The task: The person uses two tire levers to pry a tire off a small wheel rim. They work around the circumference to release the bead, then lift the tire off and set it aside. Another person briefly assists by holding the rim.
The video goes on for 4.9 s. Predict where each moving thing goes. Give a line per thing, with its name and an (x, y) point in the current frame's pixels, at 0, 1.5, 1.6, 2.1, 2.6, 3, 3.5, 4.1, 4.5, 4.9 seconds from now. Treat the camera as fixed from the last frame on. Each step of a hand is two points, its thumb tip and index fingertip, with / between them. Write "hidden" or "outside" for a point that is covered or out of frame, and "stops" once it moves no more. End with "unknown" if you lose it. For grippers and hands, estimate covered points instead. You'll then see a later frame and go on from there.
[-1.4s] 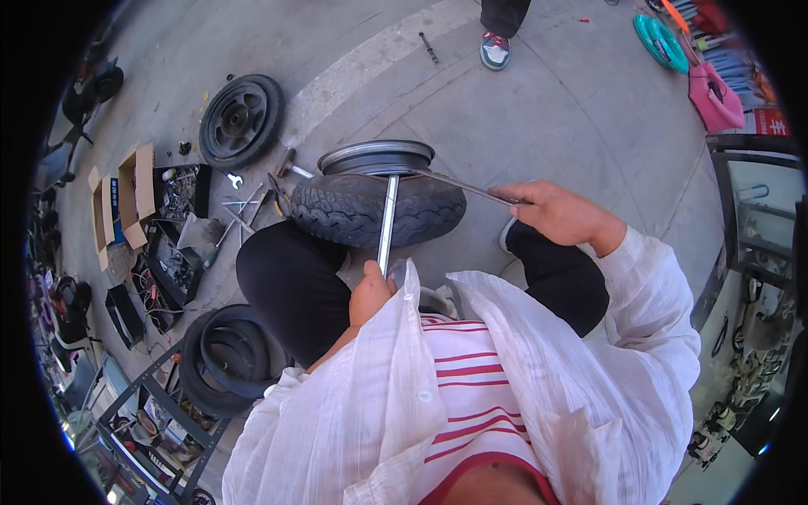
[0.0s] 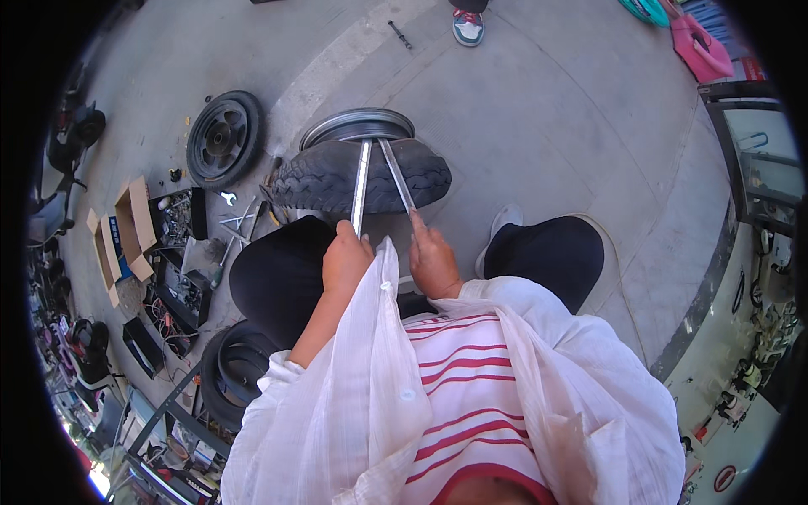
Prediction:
black rubber tire: (360, 178) (357, 168) (352, 163) (356, 155) (368, 162) (369, 164) (367, 161) (360, 155) (356, 164) (360, 167)
silver wheel rim: (359, 125) (353, 119) (349, 114) (358, 106) (372, 111) (376, 113) (371, 110) (368, 105) (367, 112) (373, 116)
shiny steel tire lever: (360, 196) (365, 187) (358, 180) (341, 169) (336, 154) (349, 174) (355, 172) (345, 157) (335, 152) (343, 169)
darker steel tire lever: (400, 184) (422, 145) (418, 150) (386, 170) (383, 177) (395, 178) (433, 130) (392, 172) (363, 181) (380, 185)
left hand: (365, 237)/(351, 238) (375, 224)/(360, 227) (365, 215)/(351, 218) (345, 207)/(329, 207) (334, 182)/(309, 183) (345, 205)/(327, 203) (351, 206)/(337, 204) (343, 188)/(326, 186) (328, 177)/(309, 171) (335, 203)/(319, 199)
right hand: (414, 241)/(415, 211) (451, 167)/(447, 162) (435, 172)/(440, 170) (387, 209)/(396, 219) (384, 213)/(392, 221) (397, 211)/(404, 221) (449, 136)/(462, 154) (388, 207)/(394, 217) (351, 219)/(358, 228) (374, 221)/(380, 231)

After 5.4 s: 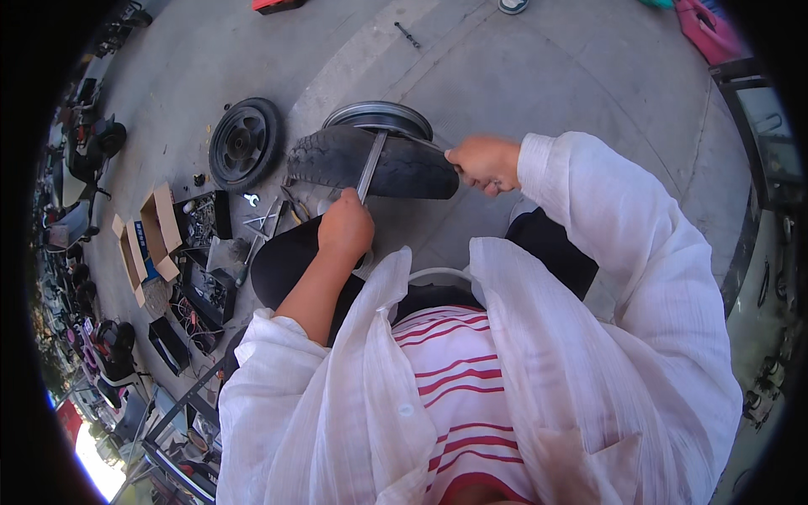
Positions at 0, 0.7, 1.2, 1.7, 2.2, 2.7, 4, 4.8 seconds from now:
black rubber tire: (372, 163) (355, 168) (361, 170) (358, 166) (350, 170) (366, 155) (372, 157) (359, 157)
shiny steel tire lever: (369, 172) (339, 171) (352, 174) (344, 165) (334, 176) (346, 146) (355, 159) (344, 165)
darker steel tire lever: (436, 148) (379, 180) (420, 149) (387, 181) (354, 184) (374, 164) (374, 167) (382, 165)
left hand: (363, 208)/(352, 204) (336, 200)/(325, 198) (345, 204)/(337, 201) (343, 190)/(330, 187) (331, 211)/(313, 213) (337, 174)/(323, 180) (361, 189)/(348, 192) (352, 189)/(334, 194)
right hand: (445, 153)/(459, 177) (373, 213)/(379, 224) (425, 155)/(441, 169) (382, 218)/(391, 227) (348, 215)/(356, 223) (367, 187)/(367, 205) (364, 200)/(367, 214) (387, 193)/(395, 209)

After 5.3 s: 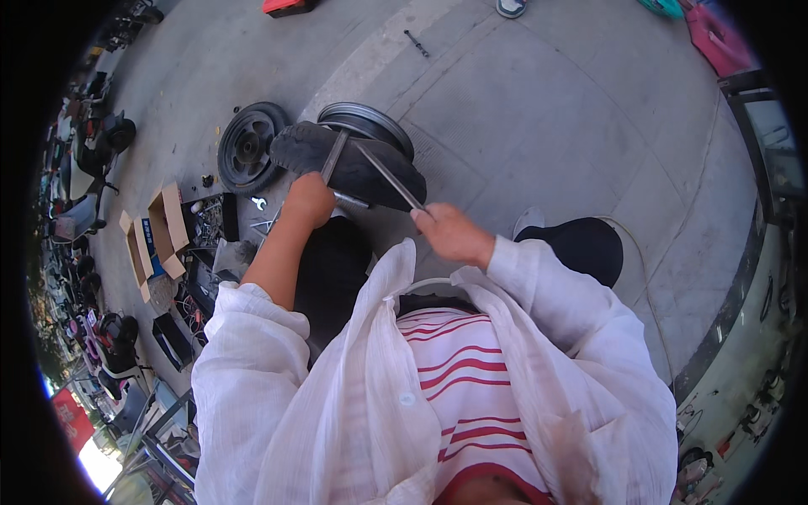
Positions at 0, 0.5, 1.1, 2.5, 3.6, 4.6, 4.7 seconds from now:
black rubber tire: (350, 164) (343, 170) (361, 151) (325, 166) (321, 181) (300, 182) (301, 180)
silver wheel rim: (367, 124) (358, 129) (378, 113) (361, 137) (347, 148) (342, 176) (343, 177)
shiny steel tire lever: (331, 163) (340, 171) (383, 143) (330, 167) (306, 172) (296, 197) (298, 195)
darker steel tire lever: (395, 184) (401, 152) hidden (364, 174) (336, 186) (368, 156) (368, 154)
left hand: (327, 190)/(318, 188) (336, 201)/(331, 197) (388, 187)/(389, 179) (333, 187)/(321, 188) (312, 189)/(297, 191) (294, 211)/(274, 215) (294, 210)/(274, 213)
right hand: (412, 219)/(423, 227) (425, 160)/(415, 157) (457, 145)/(455, 144) (370, 198)/(369, 181) (347, 225)/(353, 193) (407, 168)/(387, 152) (409, 166)/(387, 151)

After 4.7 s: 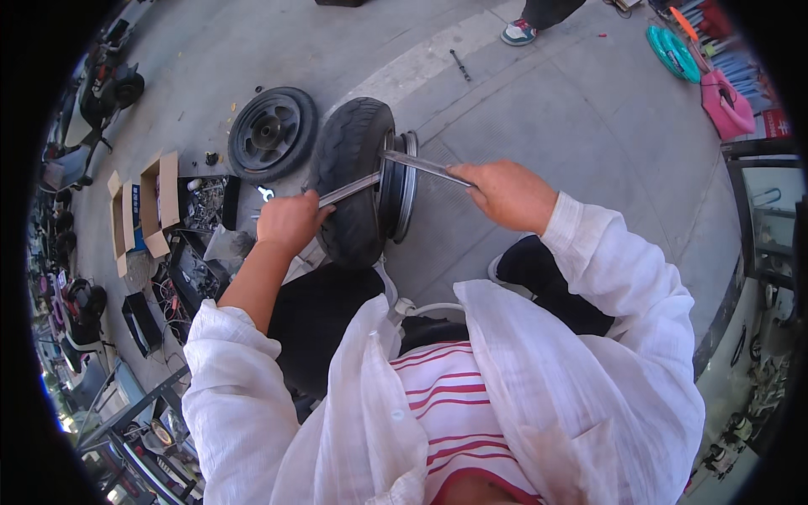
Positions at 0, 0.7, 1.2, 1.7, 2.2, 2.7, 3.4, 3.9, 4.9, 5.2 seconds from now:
black rubber tire: (351, 181) (364, 171) (360, 172) (368, 157) (356, 139) (344, 145) (338, 153) (349, 157) stops
silver wheel rim: (399, 187) (405, 203) (382, 217) (395, 193) (379, 177) (375, 178) (382, 180) (397, 183) (386, 191) (390, 191)
shiny steel tire lever: (336, 196) (360, 185) (357, 192) (362, 173) (344, 156) (320, 168) (305, 193) (323, 172) (315, 156) (328, 154)
darker steel tire lever: (436, 169) (440, 150) (418, 145) (403, 115) (384, 108) (372, 117) (367, 127) (376, 127) (369, 128) (379, 127)
left hand: (329, 212)/(304, 211) (347, 197)/(328, 189) (346, 189)/(322, 186) (360, 166)/(335, 167) (344, 143)/(318, 147) (289, 162)/(288, 164) (267, 210)/(273, 203) (298, 166)/(280, 170) (320, 118)/(297, 126) (329, 118)/(309, 125)
right hand: (477, 191)/(455, 171) (477, 152)/(473, 154) (400, 152)/(413, 147) (371, 58)/(378, 73) (342, 60)/(345, 62) (331, 65)/(335, 68) (320, 67)/(322, 72) (332, 62)/(335, 72) (329, 79)/(333, 83) (338, 84)/(341, 87)

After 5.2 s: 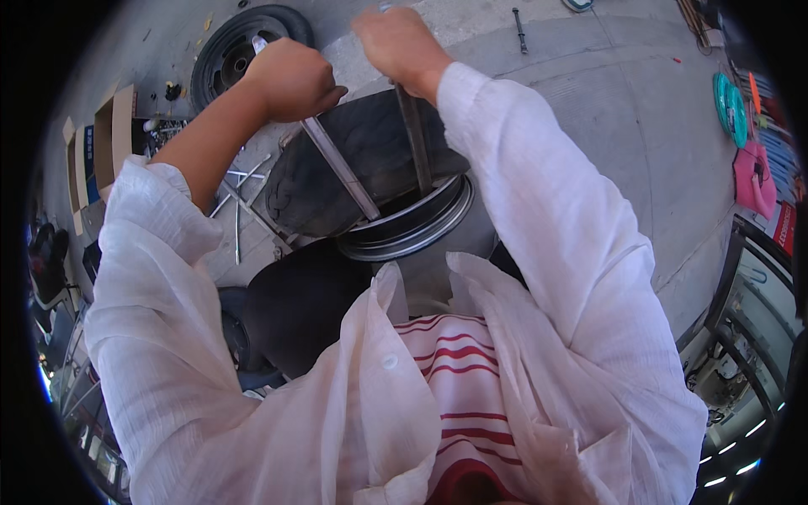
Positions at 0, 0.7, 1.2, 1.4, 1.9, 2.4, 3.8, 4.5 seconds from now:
black rubber tire: (360, 162) (366, 160) (362, 148) (354, 150) (351, 161) (335, 165) (351, 157) (351, 169)
silver wheel rim: (409, 223) (407, 222) (403, 214) (396, 218) (369, 234) (397, 214) (412, 205) (415, 215)
shiny steel tire lever: (326, 148) (339, 145) (335, 136) (331, 140) (330, 143) (317, 153) (352, 128) (341, 148)
darker steel tire lever: (410, 120) (419, 118) (425, 108) (464, 104) (419, 293) (382, 123) (425, 86) (409, 102)
left hand: (335, 90)/(302, 95) (351, 86)/(320, 89) (346, 78)/(316, 84) (341, 83)/(312, 89) (336, 88)/(308, 93) (313, 98)/(288, 108) (339, 86)/(326, 92) (328, 105)/(310, 114)
right hand: (360, 38)/(363, 41) (363, 33)/(370, 41) (384, 27)/(411, 60) (423, 43)/(450, 98) (320, 261)/(392, 262) (289, 51)/(335, 88) (372, 10)/(407, 44) (316, 40)/(361, 56)

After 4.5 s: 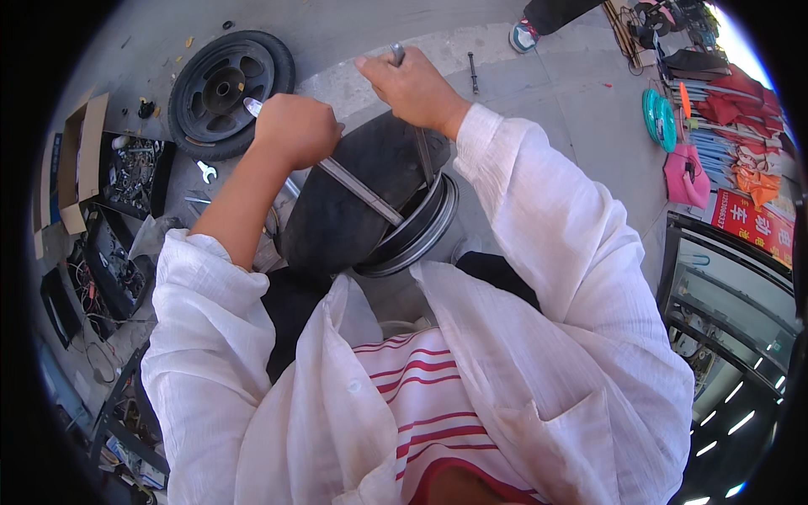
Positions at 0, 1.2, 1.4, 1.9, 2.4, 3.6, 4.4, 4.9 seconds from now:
black rubber tire: (357, 192) (357, 195) (359, 200) (341, 194) (326, 196) (366, 202) (356, 193) (367, 192)
silver wheel rim: (414, 231) (411, 240) (417, 238) (402, 227) (387, 230) (427, 224) (412, 221) (412, 217)
shiny steel tire lever: (341, 174) (343, 179) (348, 181) (332, 173) (296, 191) (352, 183) (316, 191) (329, 189)
darker steel tire lever: (420, 136) (454, 144) (427, 148) (389, 132) (411, 143) (416, 125) (436, 259) hidden
left hand: (333, 133)/(312, 140) (330, 135)/(312, 142) (335, 138)/(317, 144) (317, 132)/(304, 139) (283, 148)/(263, 159) (340, 140)/(318, 153) (308, 147)/(277, 160) (327, 144)/(290, 157)
right hand: (351, 73)/(381, 93) (417, 94)/(445, 133) (379, 85)/(405, 110) (319, 80)/(339, 96) (393, 45)/(411, 100) (354, 49)/(362, 71) (464, 207)/(456, 219) (441, 181)/(450, 185)

